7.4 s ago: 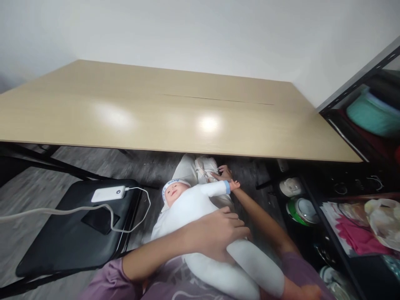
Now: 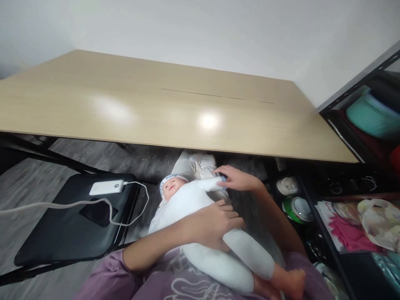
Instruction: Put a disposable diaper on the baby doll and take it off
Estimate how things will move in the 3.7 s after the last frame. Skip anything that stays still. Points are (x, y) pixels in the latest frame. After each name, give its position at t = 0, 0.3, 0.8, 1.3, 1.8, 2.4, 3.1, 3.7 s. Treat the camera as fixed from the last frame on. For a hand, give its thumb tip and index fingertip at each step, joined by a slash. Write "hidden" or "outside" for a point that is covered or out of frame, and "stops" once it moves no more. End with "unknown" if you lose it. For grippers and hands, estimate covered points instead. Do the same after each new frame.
baby doll in white outfit: (199, 212) (193, 218) (192, 207) (215, 170) (213, 148) (208, 123) (210, 90) (210, 89)
left hand: (235, 246)/(242, 228) (219, 250)/(229, 237) (166, 207)/(151, 189) (183, 159)/(177, 145) (188, 136)/(185, 128) (185, 114)/(176, 111) (188, 87)/(180, 81) (180, 90)/(176, 84)
right hand: (217, 182)/(212, 174) (198, 189)/(197, 184) (215, 179)/(217, 166) (245, 150)/(248, 143) (241, 138)/(245, 137) (229, 117)/(234, 116) (227, 93)/(234, 91) (233, 97)/(236, 96)

